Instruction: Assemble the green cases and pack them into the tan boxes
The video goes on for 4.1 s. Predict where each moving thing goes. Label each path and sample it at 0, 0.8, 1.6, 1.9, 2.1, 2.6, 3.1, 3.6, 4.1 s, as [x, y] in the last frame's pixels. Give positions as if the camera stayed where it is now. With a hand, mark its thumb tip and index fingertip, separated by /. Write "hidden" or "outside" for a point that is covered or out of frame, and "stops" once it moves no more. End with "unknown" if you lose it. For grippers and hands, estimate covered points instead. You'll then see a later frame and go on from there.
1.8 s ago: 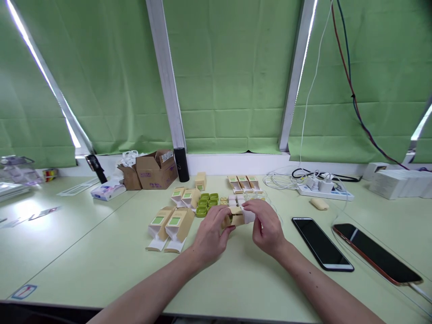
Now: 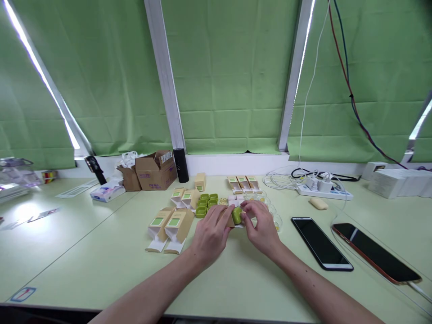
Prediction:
tan carton with green label: [229, 218] [222, 213] [218, 207] [216, 206] [216, 203] [215, 199] [219, 204] [222, 205] [228, 189]
green case lid with ring: [237, 215] [237, 234] [245, 234] [247, 244] [247, 240] [237, 229] stops
clear case base with yellow sticker: hidden [237, 241] [235, 225] [236, 233] [234, 235] [237, 239] stops
left hand: [228, 224]/[235, 205] [221, 217]/[234, 202] [211, 211]/[221, 196] [217, 212]/[219, 192] [218, 206]/[212, 188] [209, 200]/[210, 195] [212, 202]/[217, 198] [216, 202]/[218, 197] [220, 185]/[220, 184]
right hand: [244, 213]/[244, 216] [235, 219]/[242, 225] [241, 224]/[245, 227] [247, 234]/[246, 237] [242, 230]/[243, 233] [237, 221]/[235, 225] [239, 219]/[234, 214] [233, 213]/[230, 204] [231, 192]/[229, 193]

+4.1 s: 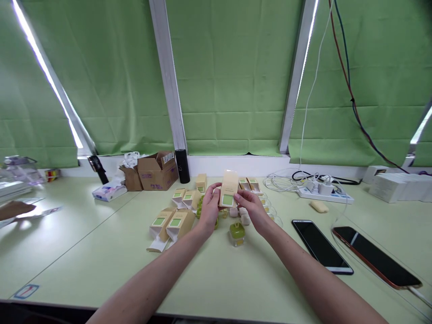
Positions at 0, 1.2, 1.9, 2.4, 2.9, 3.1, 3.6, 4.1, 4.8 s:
left hand: [221, 187]/[222, 186] [230, 207]/[227, 192] [228, 210]/[226, 193] [228, 205]/[226, 192] [229, 205]/[227, 192] [230, 208]/[229, 192] [229, 208]/[225, 192] [225, 204]/[226, 195] [230, 205]/[226, 195]
right hand: [233, 194]/[230, 194] [236, 199]/[235, 197] [234, 199]/[234, 199] [236, 198]/[235, 198] [236, 197]/[235, 200] [237, 197]/[235, 200] [238, 196]/[236, 199] [239, 195]/[239, 198] [239, 196]/[233, 205]

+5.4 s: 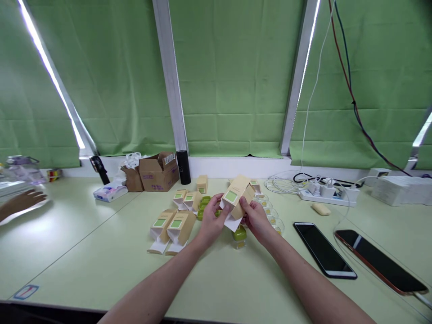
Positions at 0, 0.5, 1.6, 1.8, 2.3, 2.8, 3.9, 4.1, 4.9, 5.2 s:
tan carton with green label: [237, 196] [237, 198] [234, 191] [236, 200] [225, 179] [221, 178] [228, 187] stops
green case lid with ring: [239, 233] [239, 233] [239, 233] [239, 233] [239, 233] [239, 233] [239, 233] [239, 233] [239, 230] [236, 219]
clear case base with yellow sticker: [239, 244] [239, 244] [239, 244] [239, 244] [239, 244] [239, 244] [239, 244] [239, 244] [240, 241] [242, 226]
left hand: [232, 205]/[228, 197] [227, 203]/[227, 197] [219, 197]/[221, 194] [222, 206]/[225, 201] [215, 188]/[214, 185] [219, 178]/[217, 184] [227, 183]/[222, 179] [232, 193]/[232, 191] [244, 241]/[244, 228] [241, 228]/[241, 212]
right hand: [240, 197]/[235, 205] [238, 198]/[235, 204] [239, 204]/[241, 196] [245, 215]/[241, 204] [248, 217]/[243, 213] [247, 217]/[242, 214] [251, 213]/[246, 210] [252, 213]/[247, 209] [250, 216]/[245, 212] [245, 214]/[243, 211]

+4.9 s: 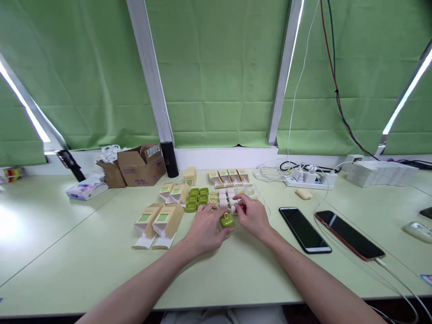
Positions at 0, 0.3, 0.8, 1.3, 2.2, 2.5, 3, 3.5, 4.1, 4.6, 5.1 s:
green case lid with ring: [227, 220] [223, 210] [219, 204] [220, 205] [203, 190] [202, 189] [203, 190] [204, 191] [210, 197] [213, 202] [217, 202]
clear case base with yellow sticker: [227, 230] [230, 216] [228, 209] [228, 211] [234, 200] [244, 190] [249, 216] [250, 217] hidden hidden hidden
white cylindrical case insert: hidden hidden [225, 208] [226, 209] [207, 191] [206, 190] [207, 191] [208, 192] [213, 199] [217, 205] [223, 203]
left hand: [231, 230]/[231, 217] [228, 218]/[228, 202] [220, 215]/[222, 196] [222, 210]/[220, 199] [199, 187]/[205, 192] [200, 186]/[204, 192] [201, 187]/[206, 193] [202, 189]/[206, 194] [207, 191]/[215, 200] [211, 195]/[217, 209] [209, 195]/[212, 196]
right hand: [237, 205]/[232, 202] [232, 204]/[231, 201] [224, 218]/[224, 200] [225, 209]/[222, 202] [240, 193]/[233, 191] [248, 188]/[252, 187] [253, 217]/[250, 221] [258, 217]/[254, 222] [229, 205]/[219, 194] [225, 207]/[215, 202] [222, 206]/[224, 200]

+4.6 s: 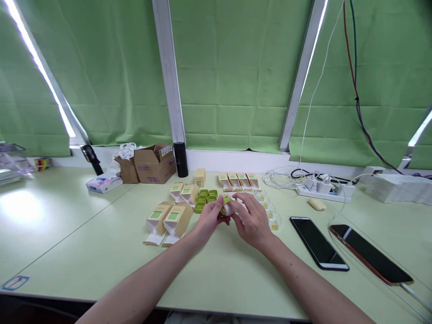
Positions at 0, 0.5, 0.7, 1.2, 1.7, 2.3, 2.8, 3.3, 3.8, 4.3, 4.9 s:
white cylindrical case insert: [229, 208] [235, 207] [237, 205] [238, 205] [232, 205] [233, 209] [233, 210] [232, 210] [233, 208] [232, 204] [230, 208]
left hand: [223, 197]/[227, 211] [222, 197]/[224, 199] [226, 200]/[224, 198] [230, 204]/[227, 197] [231, 204]/[230, 199] [231, 209]/[232, 203] [229, 209]/[233, 204] [228, 208]/[234, 205] [229, 213]/[234, 202] [228, 211]/[230, 197] [230, 211]/[235, 199]
right hand: [236, 211]/[226, 204] [233, 209]/[236, 203] [234, 206]/[236, 204] [235, 207]/[237, 201] [230, 211]/[230, 201] [233, 215]/[228, 203] [233, 215]/[230, 206] [233, 213]/[229, 205] [233, 213]/[229, 204] [238, 203]/[234, 196] [235, 208]/[229, 199]

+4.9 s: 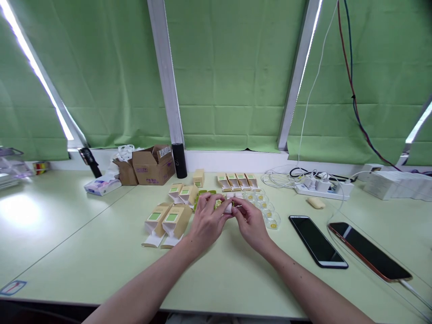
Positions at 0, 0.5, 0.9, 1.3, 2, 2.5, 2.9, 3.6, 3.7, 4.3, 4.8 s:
green case lid with ring: hidden hidden hidden [233, 209] [235, 202] [236, 201] [248, 192] [246, 193] [247, 193] [244, 195] [242, 196]
white cylindrical case insert: [228, 208] [229, 209] [228, 209] [226, 208] [209, 191] [207, 192] [222, 199] [234, 212] stops
left hand: [228, 211]/[233, 199] [228, 214]/[234, 203] [228, 212]/[232, 203] [227, 213]/[231, 204] [207, 188]/[209, 189] [203, 193]/[207, 189] [226, 202]/[222, 192] [235, 216]/[234, 215] [235, 216]/[235, 215] [235, 217]/[235, 214] [230, 203]/[235, 200]
right hand: [233, 208]/[228, 200] [235, 209]/[226, 202] [234, 206]/[225, 201] [234, 218]/[227, 201] [236, 207]/[237, 196] [237, 206]/[238, 194] [247, 196]/[251, 186] [246, 197]/[250, 187] [246, 197]/[250, 187] [244, 199]/[246, 189] [243, 201]/[244, 190]

